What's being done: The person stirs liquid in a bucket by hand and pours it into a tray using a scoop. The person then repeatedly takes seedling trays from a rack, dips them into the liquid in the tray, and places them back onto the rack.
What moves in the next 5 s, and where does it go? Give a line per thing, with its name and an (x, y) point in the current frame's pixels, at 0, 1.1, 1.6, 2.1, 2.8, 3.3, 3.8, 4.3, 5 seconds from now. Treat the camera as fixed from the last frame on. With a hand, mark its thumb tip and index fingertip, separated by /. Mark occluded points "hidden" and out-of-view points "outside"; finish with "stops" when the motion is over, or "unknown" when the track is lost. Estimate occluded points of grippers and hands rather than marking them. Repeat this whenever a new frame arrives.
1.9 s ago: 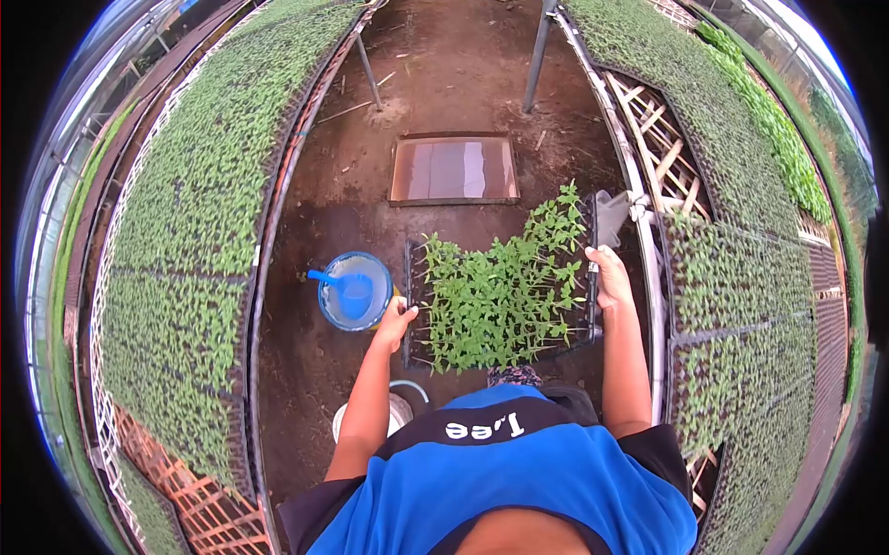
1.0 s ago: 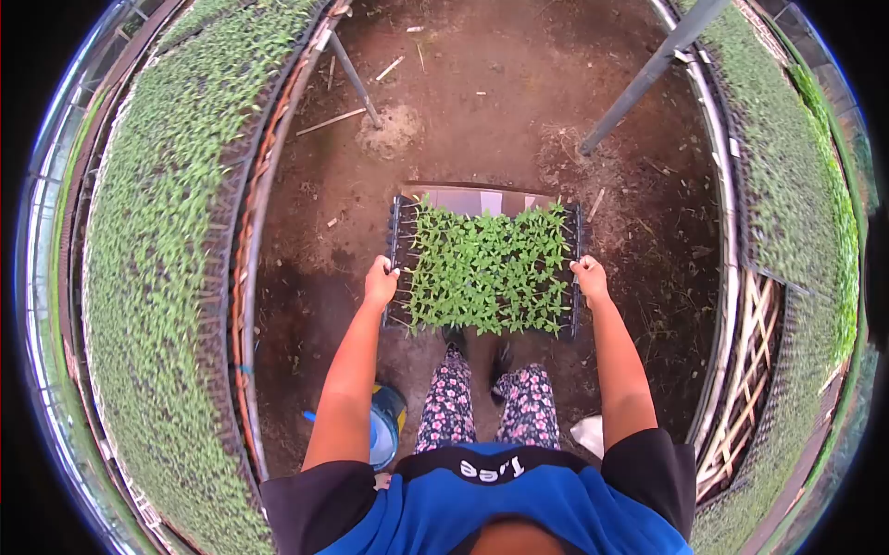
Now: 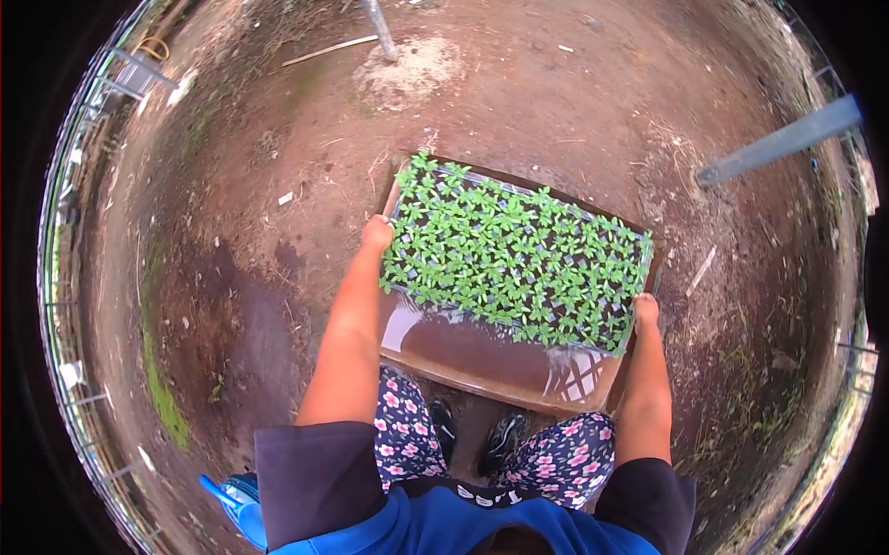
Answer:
black seedling tray with green seedlings: (514, 255) (520, 260) (519, 260) (506, 251) (512, 258) (512, 261) (515, 258) (531, 176) (219, 547)
left hand: (388, 227)/(385, 219) (489, 279)/(488, 263) (491, 281)/(489, 266) (488, 279)/(484, 265) (481, 272)/(477, 258) (365, 216)/(370, 223) (399, 219)/(394, 222) (266, 142)/(256, 154) unknown
right hand: (633, 298)/(634, 299) (544, 293)/(549, 278) (530, 294)/(535, 278) (528, 294)/(532, 277) (528, 294)/(533, 275) (639, 301)/(638, 302) (628, 292)/(629, 295) (774, 200)/(765, 192) unknown

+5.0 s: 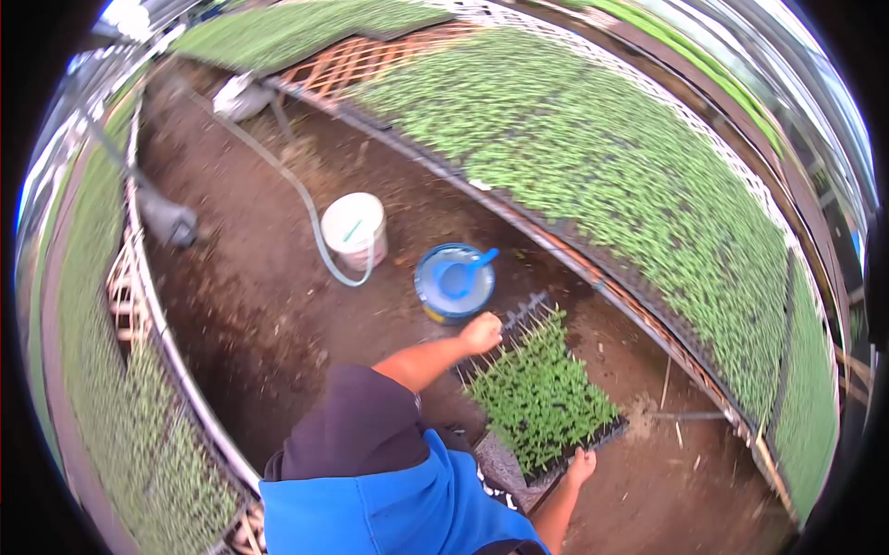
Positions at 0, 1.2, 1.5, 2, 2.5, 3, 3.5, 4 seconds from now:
black seedling tray with green seedlings: (539, 395) (194, 213) (194, 165) (228, 82) (284, 37) (336, 44) (356, 80) (351, 68)
left hand: (497, 340)/(490, 336) (165, 254)/(159, 256) (165, 197)/(161, 198) (203, 89)/(202, 88) (294, 8)/(291, 7) (384, 17)/(384, 14) (402, 33)/(406, 32) (329, 65)/(334, 67)
right hand: (576, 448)/(580, 457) (216, 171)/(223, 168) (219, 135)/(225, 133) (258, 77)/(260, 80) (290, 70)/(285, 76) (301, 79)/(299, 82) (296, 92)/(297, 96) (361, 82)/(361, 86)

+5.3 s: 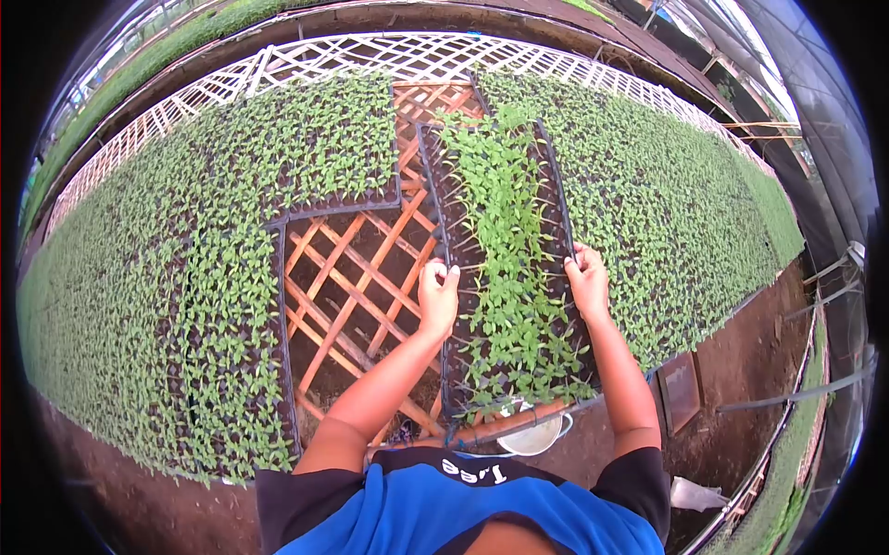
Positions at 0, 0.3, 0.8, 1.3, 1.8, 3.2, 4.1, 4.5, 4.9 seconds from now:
black seedling tray with green seedlings: (507, 271) (471, 173) (454, 146) (460, 144) (464, 134) (464, 134) (464, 134) (464, 134) hidden
black seedling tray with green seedlings: (340, 144) (340, 144) (340, 144) (340, 144) (340, 144) hidden outside (651, 553) (705, 502)
left hand: (455, 268)/(445, 276) (431, 153)/(422, 159) (420, 110)/(413, 113) (413, 122)/(405, 119) (359, 265)/(356, 250) unknown
right hand: (568, 259)/(579, 268) (518, 146)/(527, 152) (487, 113)/(492, 115) (503, 135)/(504, 134) (347, 212)/(343, 219) unknown

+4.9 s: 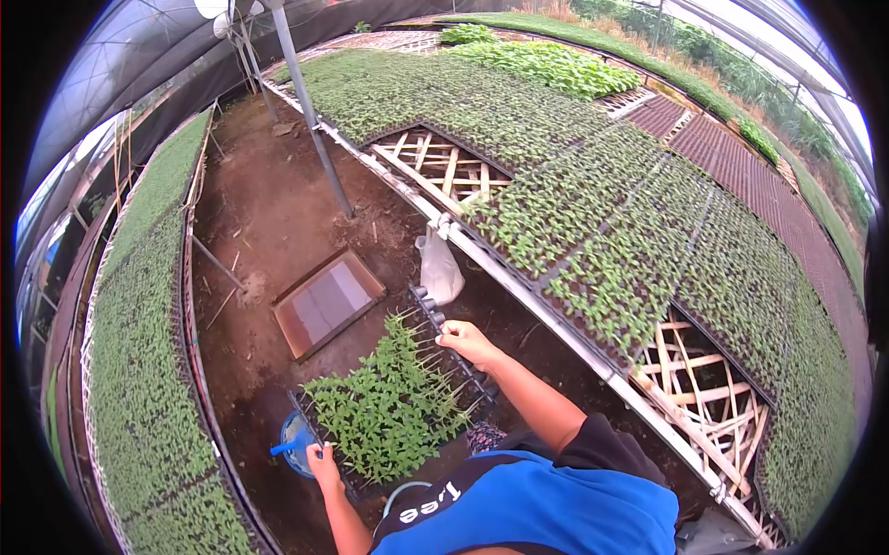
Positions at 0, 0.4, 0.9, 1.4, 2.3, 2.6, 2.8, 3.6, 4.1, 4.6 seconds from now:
black seedling tray with green seedlings: (389, 405) (320, 331) (283, 287) (302, 280) (308, 291) stops
left hand: (327, 445)/(323, 451) (273, 372)/(269, 378) (246, 311)/(243, 316) (272, 303)/(269, 305) (273, 314)/(269, 313) (295, 290)/(294, 289) (301, 292)/(300, 291) stops
right hand: (437, 341)/(451, 342) (342, 267)/(351, 267) (309, 245)/(314, 243) (331, 253)/(335, 253) (344, 256)/(346, 255) (305, 282)/(306, 282) (309, 287)/(310, 287) stops

